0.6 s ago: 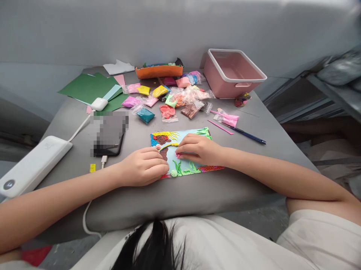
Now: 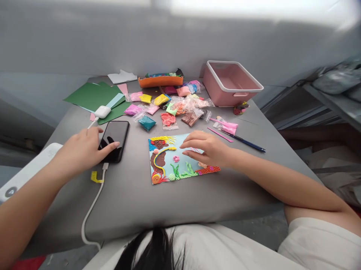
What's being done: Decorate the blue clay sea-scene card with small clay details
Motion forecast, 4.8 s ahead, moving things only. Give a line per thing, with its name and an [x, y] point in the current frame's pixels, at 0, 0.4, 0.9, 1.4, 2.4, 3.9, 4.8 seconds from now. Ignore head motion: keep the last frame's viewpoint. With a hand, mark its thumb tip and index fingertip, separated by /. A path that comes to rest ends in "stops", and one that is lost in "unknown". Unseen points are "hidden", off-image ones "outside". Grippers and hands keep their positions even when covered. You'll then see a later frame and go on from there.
black smartphone: [114, 141] [115, 140] [107, 132] [110, 136] [119, 140] stops
bag of light pink clay: [152, 110] [152, 110] [152, 110] [152, 110] [156, 90] [167, 110] [175, 118]
left hand: [118, 142]/[102, 131] [123, 142]/[103, 129] [117, 133]/[116, 130] [104, 119]/[119, 127] [120, 132]/[116, 122] [172, 121]/[160, 104] [140, 120]/[133, 116]
right hand: [183, 153]/[180, 150] [189, 146]/[186, 145] [192, 141]/[190, 143] [184, 131]/[183, 133] [154, 84]/[157, 91] [157, 119]/[175, 118] [181, 120]/[185, 125]

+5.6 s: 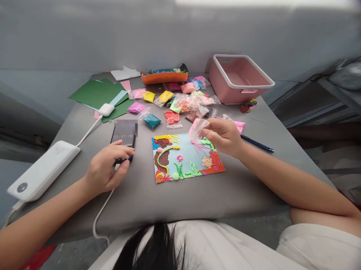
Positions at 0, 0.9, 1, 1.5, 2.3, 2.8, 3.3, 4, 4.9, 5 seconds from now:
bag of light pink clay: [197, 130] [175, 149] [175, 149] [172, 135] [175, 133] [170, 136] [168, 147] [171, 156] [175, 161] [175, 163]
left hand: [126, 164]/[125, 159] [178, 153]/[175, 146] [178, 155]/[175, 142] [117, 136]/[110, 123] [121, 148]/[112, 138] [175, 140]/[165, 133] [172, 147]/[169, 146] [175, 155]/[171, 154] [173, 157]/[173, 159] [173, 158]/[172, 160]
right hand: [202, 129]/[202, 138] [172, 151]/[177, 154] [175, 150]/[176, 153] [184, 137]/[182, 137] [186, 133]/[184, 133] [183, 137]/[176, 141] [180, 146]/[167, 150] [175, 148]/[176, 139] [175, 156]/[178, 162] [174, 157]/[178, 160]

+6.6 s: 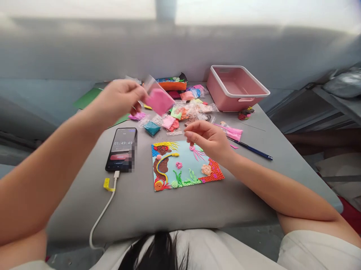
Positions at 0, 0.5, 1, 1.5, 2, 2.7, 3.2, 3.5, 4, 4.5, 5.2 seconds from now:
bag of bright pink clay: [157, 97] [170, 166] [165, 160] [164, 163] [163, 161] [167, 151] [169, 148] [172, 148] [164, 152] [172, 143] [176, 133]
left hand: [139, 96]/[143, 101] [176, 154]/[172, 146] [175, 150]/[174, 156] [177, 157]/[173, 163] [177, 156]/[173, 158] [174, 160]/[169, 161] [175, 161]/[166, 174] [173, 158]/[167, 171] [174, 159]/[166, 175] [172, 148]/[158, 134] [154, 138]/[133, 109]
right hand: [185, 132]/[186, 132] [174, 163]/[184, 153] [179, 151]/[181, 156] [176, 163]/[180, 160] [178, 164]/[180, 167] [182, 156]/[187, 164] [183, 162]/[189, 173] [184, 153]/[189, 163] [180, 155]/[181, 163] [186, 142]/[184, 148] [185, 138]/[186, 137]

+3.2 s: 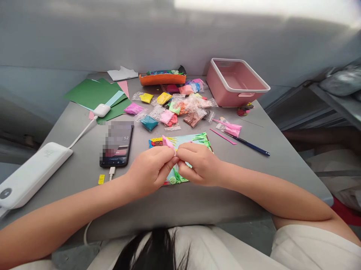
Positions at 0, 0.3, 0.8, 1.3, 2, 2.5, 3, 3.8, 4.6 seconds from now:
bag of bright pink clay: [168, 143] [171, 143] [162, 148] [171, 137] [176, 127] [176, 126] [172, 141] [169, 141] [167, 140]
left hand: [174, 157]/[164, 170] [172, 153]/[165, 167] [173, 155]/[164, 171] [171, 143]/[156, 128] [151, 133]/[129, 101] [138, 134]/[129, 126] [164, 136]/[164, 120] [172, 137]/[174, 133] [171, 134]/[167, 131]
right hand: [182, 158]/[189, 169] [184, 149]/[188, 158] [179, 150]/[180, 159] [185, 137]/[183, 143] [184, 132]/[186, 132] [185, 129]/[187, 130] [181, 140]/[182, 137] [178, 141]/[183, 141] [186, 132]/[182, 132]

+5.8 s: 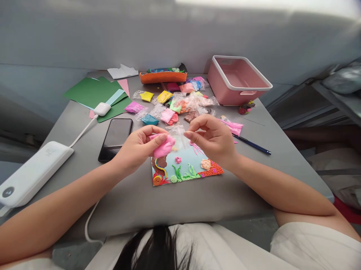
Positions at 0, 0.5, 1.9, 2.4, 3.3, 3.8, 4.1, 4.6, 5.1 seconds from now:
bag of bright pink clay: [166, 144] [167, 150] [167, 151] [164, 143] [166, 147] [173, 146] [175, 148] [178, 148] [174, 124]
left hand: [174, 136]/[168, 138] [180, 149]/[168, 141] [180, 153]/[174, 144] [177, 142]/[168, 138] [177, 148]/[167, 141] [181, 154]/[173, 143] [173, 139]/[168, 141] [174, 144]/[172, 146] [166, 114]/[163, 119]
right hand: [182, 136]/[188, 135] [174, 157]/[171, 150] [173, 158]/[172, 152] [186, 139]/[186, 139] [172, 147]/[179, 145] [176, 141]/[182, 145] [175, 143]/[179, 145] [178, 142]/[183, 146] [190, 119]/[190, 113]

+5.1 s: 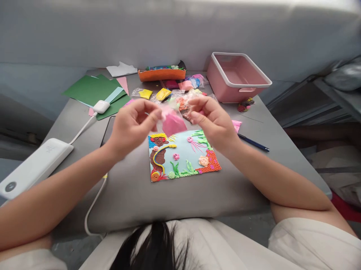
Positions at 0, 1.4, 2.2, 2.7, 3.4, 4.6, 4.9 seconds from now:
bag of bright pink clay: [172, 120] [166, 104] stops
small piece of pink clay: hidden [184, 132] [173, 142] [169, 157] [172, 158] [168, 151] [169, 155]
left hand: [163, 110]/[160, 115] [169, 165]/[168, 156] [165, 148]/[161, 142] [175, 165]/[168, 150] [175, 163]/[174, 146] [171, 151]/[169, 147] [173, 155]/[170, 155]
right hand: [187, 115]/[188, 109] [173, 142]/[179, 131] [180, 141]/[181, 140] [168, 156]/[167, 157] [170, 162]/[163, 157] [221, 132]/[219, 129] [225, 135]/[222, 132]

